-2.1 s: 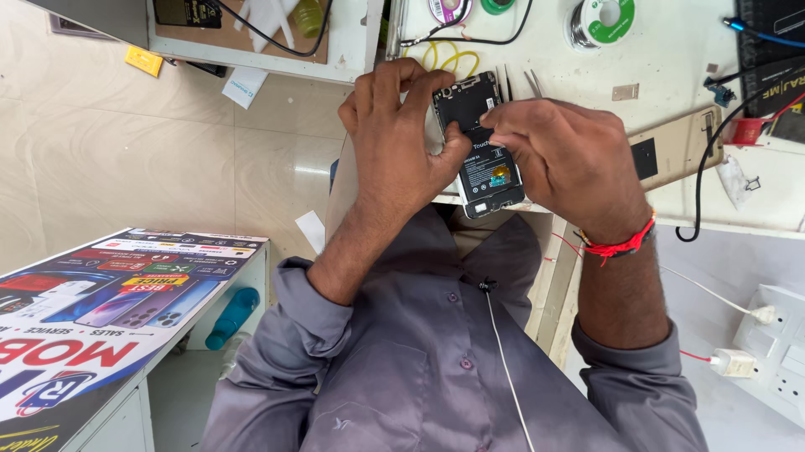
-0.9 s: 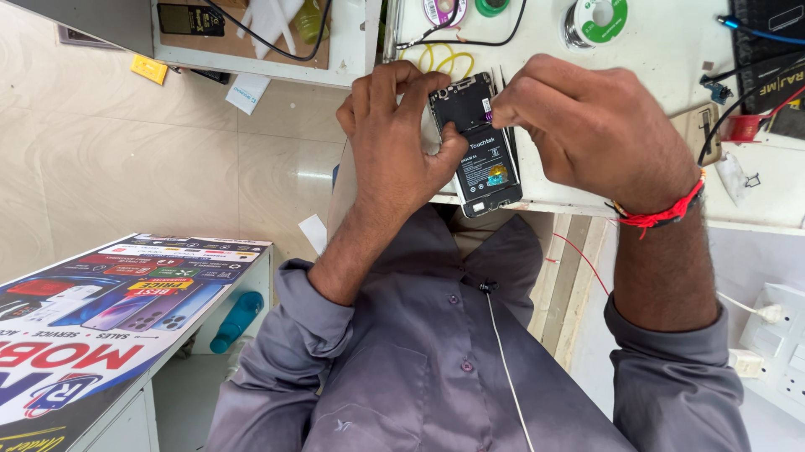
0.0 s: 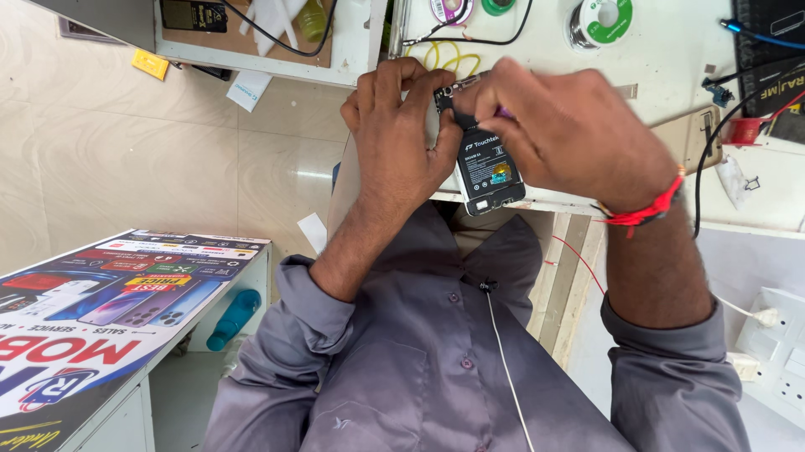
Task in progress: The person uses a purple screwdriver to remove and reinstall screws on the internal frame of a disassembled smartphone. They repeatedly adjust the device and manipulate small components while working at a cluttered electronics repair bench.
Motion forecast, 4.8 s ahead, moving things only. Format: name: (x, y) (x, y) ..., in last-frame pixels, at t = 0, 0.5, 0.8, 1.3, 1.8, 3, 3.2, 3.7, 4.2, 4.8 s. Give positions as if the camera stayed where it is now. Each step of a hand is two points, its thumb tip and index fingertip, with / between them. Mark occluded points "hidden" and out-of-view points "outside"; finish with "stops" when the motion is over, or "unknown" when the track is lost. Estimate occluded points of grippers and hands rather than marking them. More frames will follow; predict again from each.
purple screwdriver: (502, 110) (501, 112) (500, 112) (517, 115) hidden (673, 179) (696, 194) (699, 194) (683, 196) (531, 146)
right hand: (483, 120)/(503, 111) (463, 121)/(489, 101) (502, 112)/(526, 108) (473, 137)/(516, 118) (493, 115)/(502, 109) (679, 170)/(706, 176) (695, 183)/(724, 202) (700, 188)/(726, 205) (688, 187)/(728, 204) (522, 139)/(566, 141)

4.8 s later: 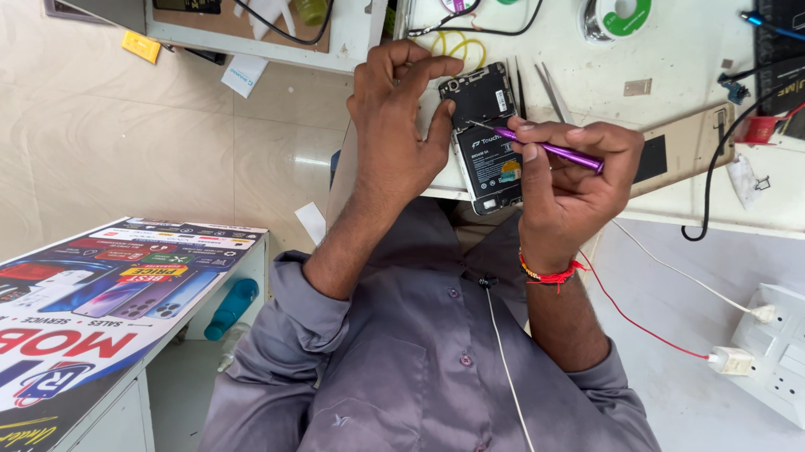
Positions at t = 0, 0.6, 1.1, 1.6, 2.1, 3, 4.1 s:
purple screwdriver: (541, 144) (526, 153) (508, 132) (476, 124) (466, 133) (476, 118) (508, 92)
left hand: (448, 110)/(454, 71) (453, 109)/(454, 75) (455, 109)/(453, 74) (450, 108)/(451, 74) (451, 107)/(451, 73) (451, 106)/(451, 74) (445, 126)/(453, 72)
right hand: (532, 137)/(577, 140) (509, 146)/(551, 140) (506, 131)/(550, 129) (480, 123)/(507, 109) (468, 129)/(478, 123) (480, 117)/(505, 91) (495, 95)/(552, 45)

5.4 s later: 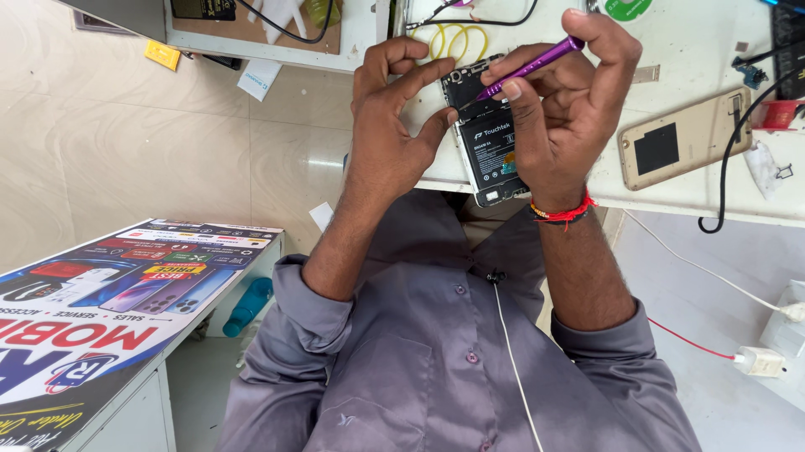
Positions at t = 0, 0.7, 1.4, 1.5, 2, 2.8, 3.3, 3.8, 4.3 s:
purple screwdriver: (523, 72) (514, 74) (523, 73) (528, 71) (534, 67) (525, 78) (517, 81) stops
left hand: (453, 120)/(452, 64) (452, 119)/(451, 65) (447, 123)/(456, 79) (452, 128)/(457, 86) (462, 124)/(462, 102) (451, 130)/(450, 108) stops
right hand: (505, 74)/(573, 23) (497, 81)/(556, 22) (507, 79)/(576, 23) (513, 76)/(581, 26) (518, 71)/(591, 23) (508, 84)/(576, 30) (502, 86)/(567, 33) (499, 92)/(552, 41) (506, 90)/(571, 40)

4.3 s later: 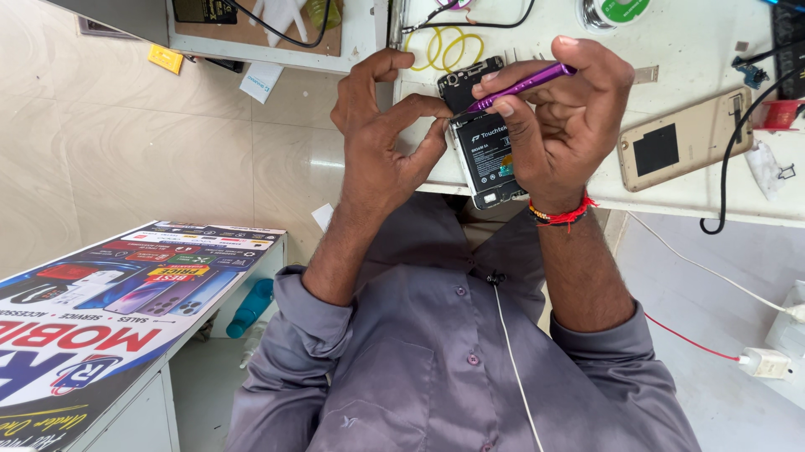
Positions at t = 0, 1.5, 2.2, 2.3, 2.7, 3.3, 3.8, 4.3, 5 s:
purple screwdriver: (513, 89) (492, 102) (478, 110) (478, 109) (478, 117) (467, 117) (467, 120) (465, 118) (458, 112)
left hand: (445, 132)/(446, 115) (431, 136)/(453, 116) (426, 140)/(454, 115) (425, 139)/(451, 116) (445, 139)/(454, 100) (464, 122)/(471, 97) (485, 143)/(459, 90) (476, 123)/(471, 107) (479, 123)/(458, 100)
right hand: (501, 93)/(564, 44) (486, 106)/(521, 65) (472, 108)/(500, 79) (472, 109)/(498, 80) (447, 129)/(496, 90) (479, 110)/(472, 90) (494, 122)/(481, 96) (492, 161)/(466, 101) (483, 155)/(463, 94)

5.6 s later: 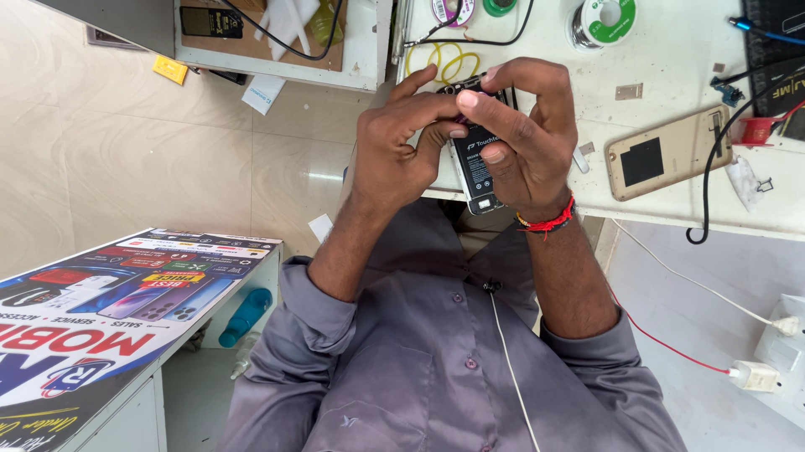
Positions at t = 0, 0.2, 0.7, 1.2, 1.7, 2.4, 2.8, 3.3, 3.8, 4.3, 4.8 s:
purple screwdriver: (459, 117) (457, 121) (460, 121) hidden hidden (514, 145) (649, 241) (673, 208) (665, 209) (690, 220) (649, 231)
left hand: (463, 121)/(466, 108) (475, 128)/(454, 102) (442, 124)/(458, 106) (449, 118)/(463, 111) (471, 137)/(460, 108) (474, 142)/(472, 115) (501, 186)/(513, 160) (450, 158)/(458, 148) (451, 156)/(459, 149) (450, 156)/(456, 148) (548, 203)/(550, 170)
right hand: (482, 160)/(466, 98) (481, 158)/(465, 99) (478, 157)/(465, 99) (474, 163)/(460, 113) (472, 152)/(467, 111) (483, 132)/(518, 97) (604, 220)/(626, 205) (656, 190)/(668, 179) (652, 192)/(667, 181) (675, 196)/(682, 191) (639, 232)/(634, 216)

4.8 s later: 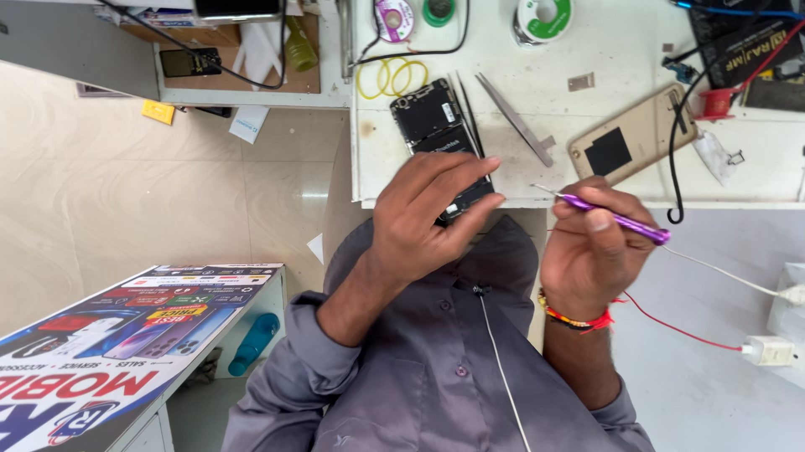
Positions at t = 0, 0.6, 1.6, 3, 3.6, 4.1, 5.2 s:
purple screwdriver: (604, 213) (542, 209) (536, 217) (448, 123) (420, 83) (405, 79) (388, 92)
left hand: (495, 198)/(487, 167) (461, 191)/(454, 179) (455, 191)/(451, 180) (378, 149)/(399, 119) (367, 150)/(395, 96) (369, 145)/(394, 95) (393, 97)/(395, 77)
right hand: (594, 216)/(588, 201) (525, 209)/(522, 193) (508, 213)/(512, 196) (441, 123)/(472, 103) (414, 87)/(430, 55) (400, 88)/(408, 53) (420, 82)/(378, 71)

